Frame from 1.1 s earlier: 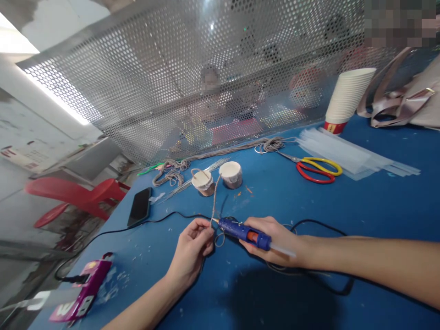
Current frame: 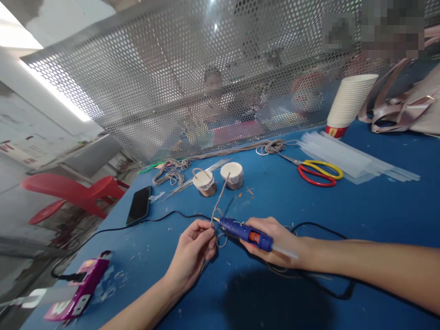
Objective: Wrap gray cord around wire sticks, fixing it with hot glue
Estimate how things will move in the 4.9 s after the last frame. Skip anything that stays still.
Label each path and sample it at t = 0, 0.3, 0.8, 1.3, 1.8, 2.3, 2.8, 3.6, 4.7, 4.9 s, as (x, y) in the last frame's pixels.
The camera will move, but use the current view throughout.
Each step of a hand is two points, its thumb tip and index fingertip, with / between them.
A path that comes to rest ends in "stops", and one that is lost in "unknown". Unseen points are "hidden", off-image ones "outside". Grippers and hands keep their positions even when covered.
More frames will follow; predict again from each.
blue hot glue gun: (246, 234) (246, 235) (247, 234) (248, 233) (248, 239) (249, 233) (249, 232) (248, 234) (248, 237) (249, 242)
right hand: (245, 243)/(247, 242) (245, 244)/(247, 242) (245, 244)/(247, 242) (246, 244)/(246, 242) (247, 247)/(249, 246) (247, 245)/(251, 245) (246, 244)/(254, 244) (245, 249)/(252, 249) stops

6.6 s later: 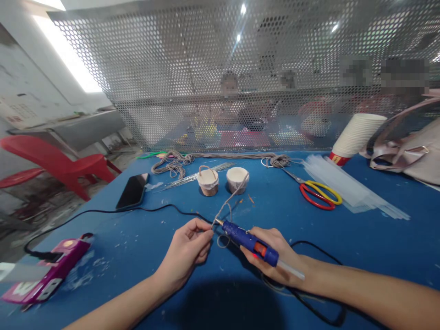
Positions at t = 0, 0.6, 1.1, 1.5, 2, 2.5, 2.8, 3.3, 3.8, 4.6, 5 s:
blue hot glue gun: (248, 241) (247, 247) (249, 238) (250, 242) (255, 232) (256, 232) (258, 230) stops
wire stick wrapped with gray cord: (227, 201) (226, 200) (226, 203) (228, 200) (227, 201) (227, 201) (227, 200) (227, 202) (202, 194) (222, 197) (224, 199)
left hand: (214, 228)/(209, 233) (214, 228)/(207, 235) (214, 229)/(206, 236) (214, 230)/(205, 236) (212, 229)/(204, 236) (213, 229)/(203, 236) (212, 229)/(204, 236) (211, 229)/(203, 236) (212, 226)/(207, 236) (208, 227)/(205, 239) (209, 229)/(206, 242)
right hand: (245, 256)/(251, 258) (244, 259)/(249, 260) (245, 248)/(251, 252) (245, 252)/(252, 254) (247, 241)/(255, 248) (248, 239)/(256, 247) stops

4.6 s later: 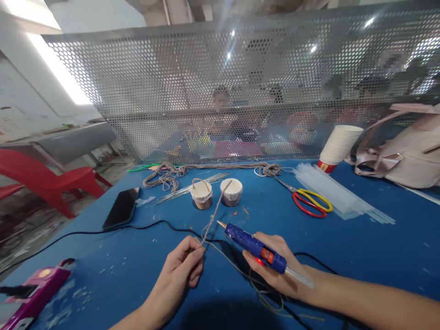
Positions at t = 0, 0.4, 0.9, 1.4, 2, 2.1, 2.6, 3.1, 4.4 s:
blue hot glue gun: (254, 247) (254, 247) (252, 255) (256, 273) (275, 232) (279, 236) stops
wire stick wrapped with gray cord: (216, 211) (218, 213) (219, 215) (216, 210) (221, 212) (223, 214) (217, 213) (229, 224) (227, 251)
left hand: (202, 244)/(199, 258) (204, 247)/(200, 262) (205, 247)/(200, 262) (203, 244)/(200, 257) (205, 249)/(202, 262) (206, 252)/(203, 265) (203, 246)/(201, 259) (207, 250)/(209, 262) (195, 252)/(204, 256)
right hand: (246, 253)/(256, 262) (245, 252)/(254, 261) (245, 262)/(253, 268) (253, 279)/(258, 279) (283, 231)/(267, 228) (258, 233)/(244, 225) (231, 238)/(231, 244) (237, 258)/(230, 251) (268, 248)/(256, 242)

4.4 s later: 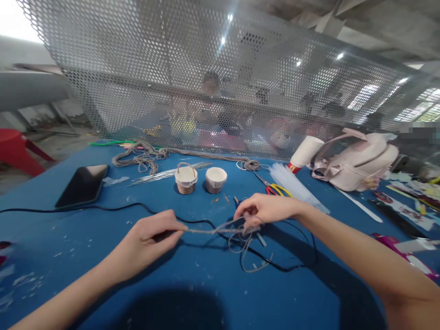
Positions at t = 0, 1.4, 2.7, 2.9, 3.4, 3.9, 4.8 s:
wire stick wrapped with gray cord: (210, 232) (184, 207) (211, 207) (213, 208) (207, 216) (207, 211) (203, 206)
right hand: (246, 229)/(235, 225) (179, 251)/(185, 248) (198, 240)/(196, 247) (196, 239)/(196, 240) (195, 244)/(196, 243) (196, 244)/(195, 246) (193, 251)/(193, 255)

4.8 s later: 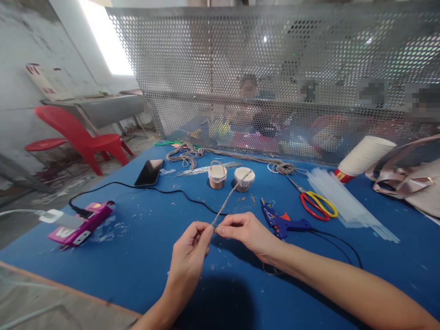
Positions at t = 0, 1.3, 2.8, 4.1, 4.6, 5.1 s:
wire stick wrapped with gray cord: (228, 197) (236, 208) (231, 207) stops
left hand: (213, 226)/(214, 236) (215, 236)/(212, 240) (216, 236)/(212, 236) (216, 234)/(218, 246) (220, 235)/(213, 245) (216, 234)/(220, 242)

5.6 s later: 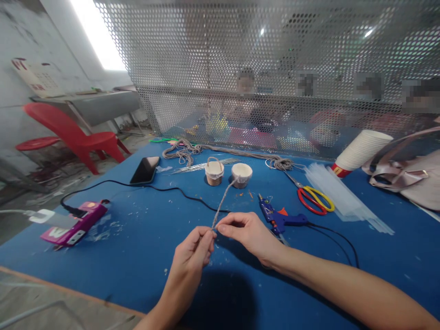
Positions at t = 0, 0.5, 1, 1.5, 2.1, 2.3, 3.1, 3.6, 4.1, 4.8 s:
wire stick wrapped with gray cord: (221, 203) (228, 205) (227, 204) (223, 203) (225, 203) (225, 203) (228, 205) (218, 202) (212, 203) (210, 207)
left hand: (212, 231)/(215, 243) (213, 231)/(214, 241) (215, 232)/(212, 237) (213, 232)/(216, 242) (215, 232)/(216, 241) (217, 231)/(214, 238) (215, 231)/(214, 237) (212, 232)/(212, 232) (206, 233)/(213, 231) (212, 237)/(206, 239)
right hand: (217, 228)/(215, 232) (217, 230)/(214, 233) (216, 229)/(214, 233) (218, 229)/(216, 233) (218, 227)/(215, 231) (217, 228)/(215, 231) (217, 229)/(214, 233) (217, 244)/(210, 246) (221, 260)/(214, 248) (242, 309)/(228, 295)

